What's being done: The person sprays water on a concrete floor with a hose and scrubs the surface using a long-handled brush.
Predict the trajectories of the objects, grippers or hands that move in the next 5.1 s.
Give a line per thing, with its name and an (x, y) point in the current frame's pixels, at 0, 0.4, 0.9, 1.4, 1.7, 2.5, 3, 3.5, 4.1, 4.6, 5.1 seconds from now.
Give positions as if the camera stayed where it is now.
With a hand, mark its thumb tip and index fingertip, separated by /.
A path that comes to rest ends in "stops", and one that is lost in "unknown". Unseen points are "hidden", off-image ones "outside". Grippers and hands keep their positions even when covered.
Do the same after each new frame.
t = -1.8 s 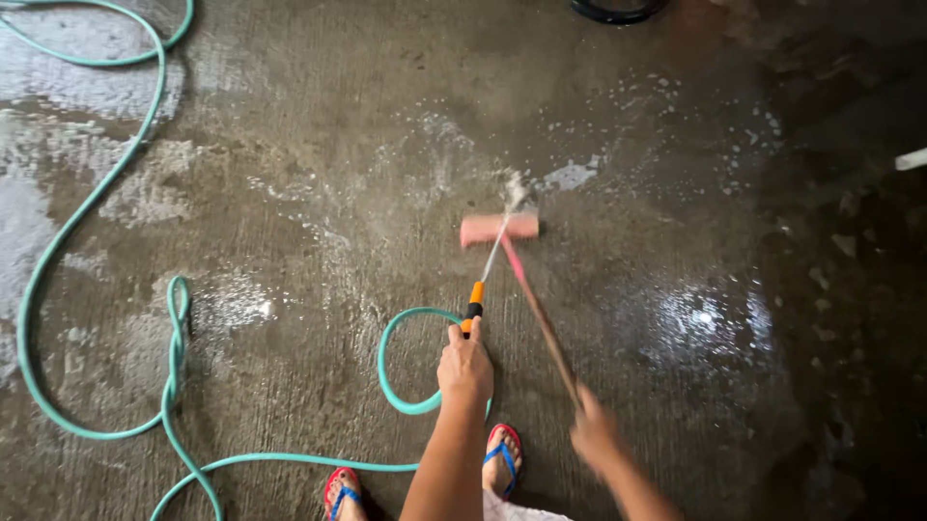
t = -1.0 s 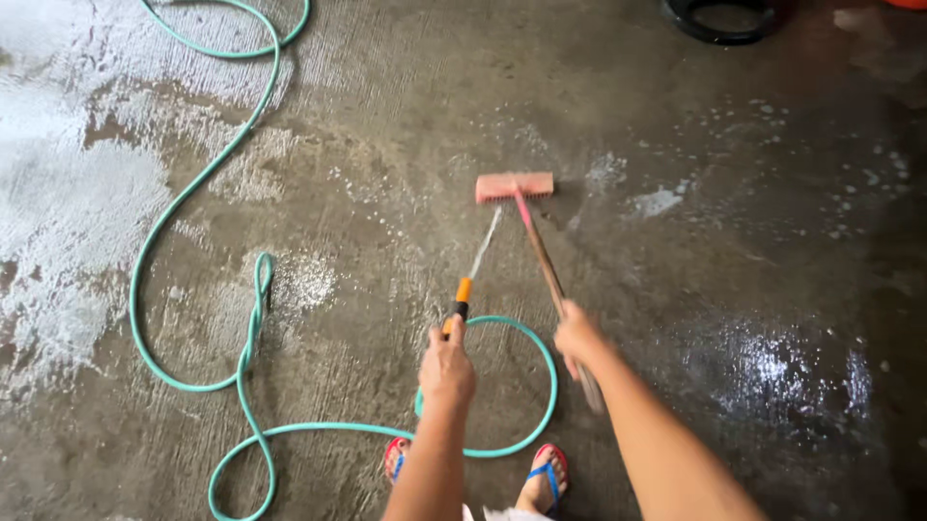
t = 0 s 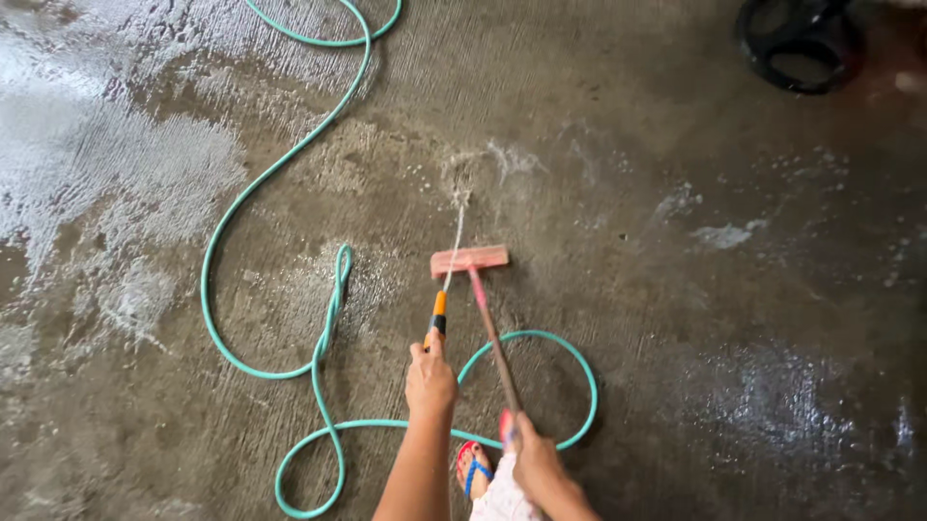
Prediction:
long-handled pink scrub brush: (471, 260) (456, 163) (432, 152) (423, 203) (396, 112) (479, 79) (512, 152) (571, 162) (610, 174) (658, 126) (682, 209)
teal garden hose with orange spray nozzle: (439, 320) (416, 304) (408, 261) (397, 245) (381, 219) (417, 193) (465, 190) (514, 188) (570, 183) (570, 193) (607, 227)
left hand: (437, 359)/(434, 330) (414, 348)/(411, 315) (404, 302)/(401, 273) (389, 277)/(387, 253) (369, 253)/(372, 230) (402, 226)/(411, 200) (444, 224)/(458, 196) (495, 218)/(509, 194) (553, 211)/(566, 189) (548, 225)/(562, 202) (582, 257)/(598, 235)
right hand: (518, 441)/(518, 409) (493, 298)/(494, 282) (476, 301)/(476, 275) (474, 372)/(470, 357) (436, 263)/(439, 237) (477, 206)/(489, 192) (530, 327)/(540, 306) (594, 342)/(605, 322) (618, 369)/(633, 340) (651, 283)/(662, 268) (651, 380)/(668, 369)

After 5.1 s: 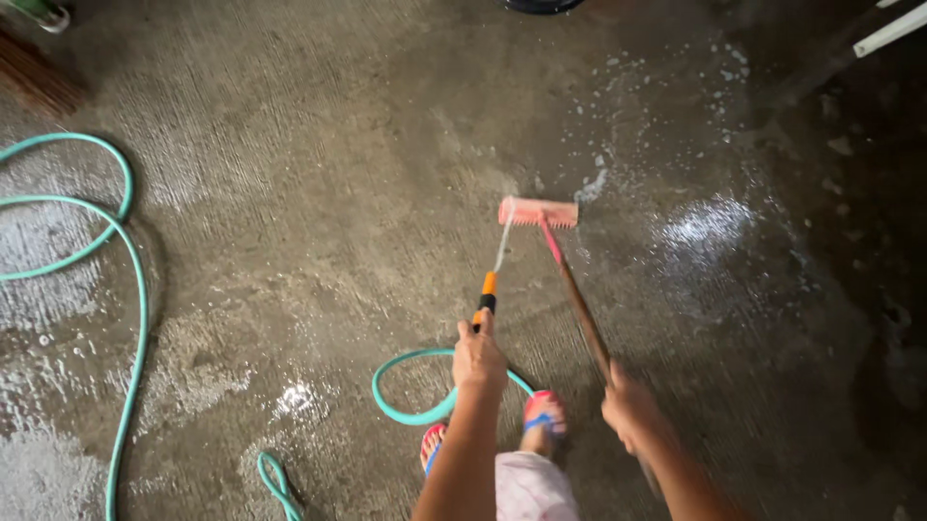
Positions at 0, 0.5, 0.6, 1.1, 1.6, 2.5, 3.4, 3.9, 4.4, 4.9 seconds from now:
long-handled pink scrub brush: (539, 213) (563, 204) (578, 210) (592, 141) (570, 113) (571, 183) (626, 142) (626, 146) (578, 96) (493, 96)
teal garden hose with orange spray nozzle: (488, 300) (509, 269) (532, 263) (580, 236) (561, 240) (549, 232) (627, 189) (617, 189) (576, 200) (514, 217)
left hand: (486, 347)/(485, 311) (512, 313)/(507, 284) (536, 305)/(530, 271) (591, 280)/(579, 245) (571, 277)/(559, 248) (565, 271)/(550, 239) (646, 222)/(628, 197) (639, 227)/(617, 199) (599, 235)/(577, 209) (540, 246)/(518, 225)
right hand: (611, 395)/(618, 367) (676, 392)/(677, 357) (688, 399)/(684, 364) (675, 287)/(665, 269) (654, 246)/(644, 225) (721, 342)/(710, 307) (775, 290)/(762, 256) (805, 266)/(787, 238) (704, 205)/(687, 184) (613, 200)/(596, 187)

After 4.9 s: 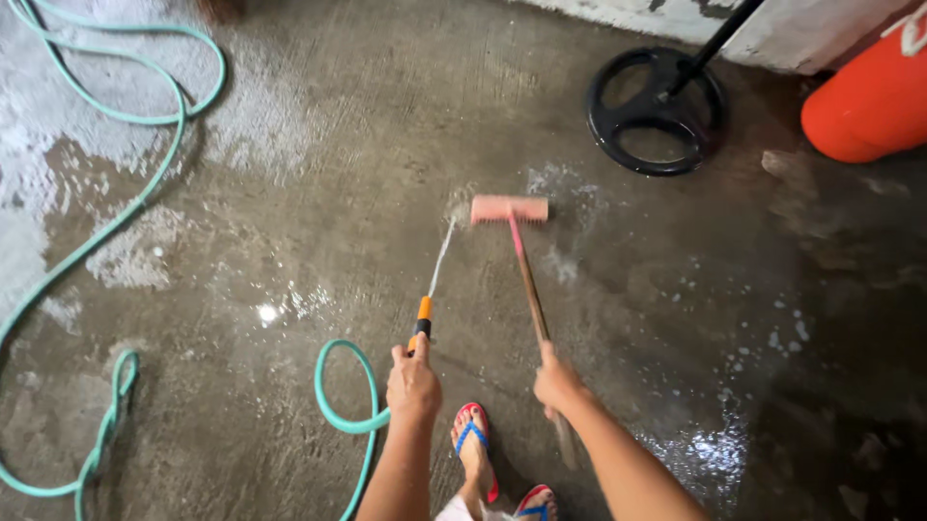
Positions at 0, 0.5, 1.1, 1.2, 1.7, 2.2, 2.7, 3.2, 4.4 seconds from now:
long-handled pink scrub brush: (510, 210) (481, 209) (477, 184) (469, 179) (436, 150) (393, 148) (346, 183) (336, 181) (254, 187)
teal garden hose with orange spray nozzle: (423, 324) (424, 303) (422, 278) (430, 265) (467, 233) (422, 238) (406, 228) (367, 218) (364, 200)
left hand: (420, 366)/(423, 334) (424, 341)/(424, 313) (425, 317)/(422, 286) (435, 304)/(431, 275) (480, 266)/(469, 239) (439, 261)/(425, 247) (442, 250)/(410, 235) (383, 229)/(371, 224) (393, 199)/(369, 207)
right hand: (547, 374)/(547, 350) (557, 369)/(560, 351) (619, 335)/(616, 305) (594, 322)/(589, 295) (549, 291)/(539, 261) (551, 224)/(532, 199) (527, 163)/(501, 163) (542, 133)/(507, 133) (401, 85)/(386, 96)

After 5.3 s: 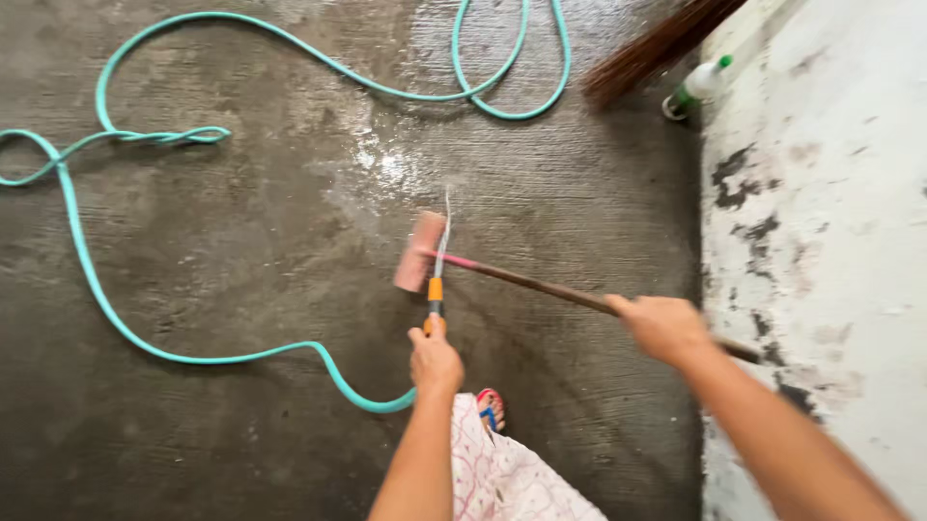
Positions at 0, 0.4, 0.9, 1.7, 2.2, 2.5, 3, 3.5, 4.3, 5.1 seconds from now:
long-handled pink scrub brush: (420, 252) (339, 231) (340, 220) (403, 171) (305, 142) (368, 202) (304, 210) (252, 236) (244, 222) (267, 151)
teal garden hose with orange spray nozzle: (436, 305) (422, 282) (425, 264) (459, 197) (433, 199) (425, 204) (410, 257) (396, 275) (382, 300) (360, 205)
left hand: (441, 331)/(433, 315) (437, 310)/(421, 292) (451, 286)/(427, 269) (489, 217)/(464, 204) (466, 210)/(438, 203) (454, 213)/(429, 210) (441, 265)/(415, 263) (434, 283)/(405, 281) (406, 307)/(386, 306) (393, 221)/(368, 219)
right hand: (642, 322)/(615, 300) (525, 290)/(492, 265) (552, 256)/(516, 240) (625, 161)/(582, 149) (467, 153)/(443, 143) (584, 176)/(543, 165) (501, 187)/(465, 178) (429, 198)/(407, 197) (425, 184)/(403, 175) (449, 137)/(426, 128)

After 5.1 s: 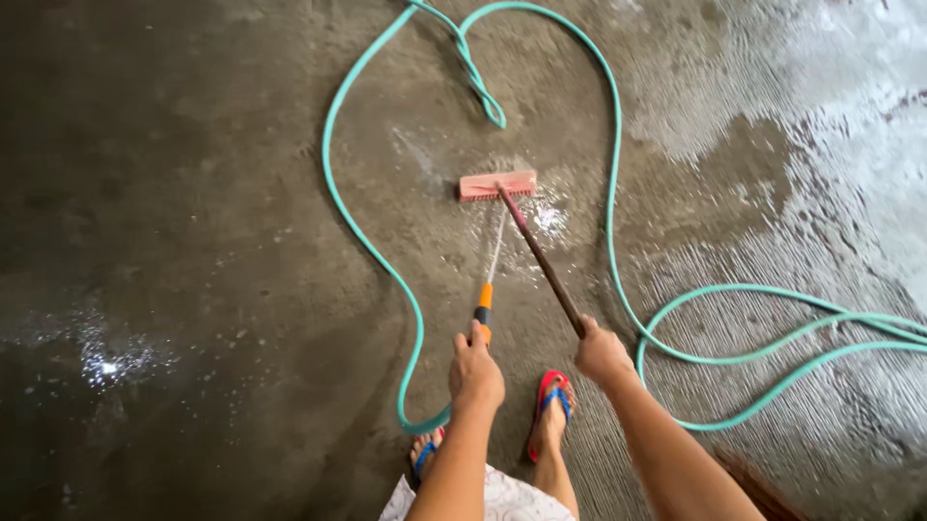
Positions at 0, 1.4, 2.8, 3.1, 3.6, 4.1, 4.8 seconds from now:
long-handled pink scrub brush: (498, 185) (570, 126) (382, 189) (409, 266) (341, 206) (250, 340) (211, 320)
teal garden hose with orange spray nozzle: (482, 311) (534, 271) (368, 378) (353, 369) (298, 397) (263, 462) (171, 457)
left hand: (481, 352)/(472, 322) (535, 309)/(522, 282) (373, 417)/(358, 392) (361, 406)/(344, 382) (313, 438)/(287, 413) (278, 503)/(259, 482) (180, 498)/(161, 470)
right hand: (592, 350)/(590, 320) (636, 275)/(632, 258) (486, 312)/(479, 280) (555, 446)/(543, 402) (472, 341)/(468, 326) (413, 460)/(404, 429) (344, 464)/(346, 435)

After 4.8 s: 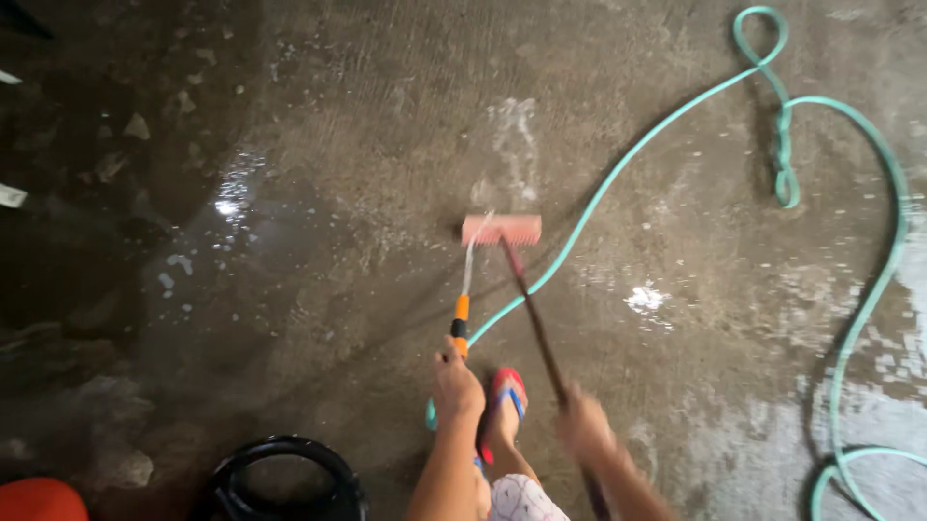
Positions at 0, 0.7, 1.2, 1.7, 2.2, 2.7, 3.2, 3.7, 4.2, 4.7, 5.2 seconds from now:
long-handled pink scrub brush: (501, 230) (478, 166) (474, 198) (447, 90) (423, 66) (408, 98) (396, 113) (419, 30) (487, 36) (485, 88) (435, 92)
teal garden hose with orange spray nozzle: (459, 326) (443, 259) (431, 240) (380, 210) (358, 167) (367, 164) (353, 143) (366, 152) (397, 138) (409, 132) (361, 122)
left hand: (457, 363)/(444, 331) (442, 292)/(429, 268) (425, 275)/(415, 249) (367, 228)/(365, 227) (350, 198)/(343, 175) (356, 192)/(353, 173) (340, 177)/(337, 149) (351, 186)/(350, 160) (379, 162)/(382, 144) (393, 156)/(399, 135) (345, 149)/(347, 124)
right hand: (564, 412)/(566, 389) (539, 337)/(543, 304) (543, 386)/(544, 342) (472, 259)/(489, 227) (434, 233)/(450, 204) (432, 269)/(445, 248) (418, 296)/(434, 259) (461, 188)/(473, 167) (498, 184)/(505, 175) (485, 266)/(503, 239) (440, 284)/(449, 246)

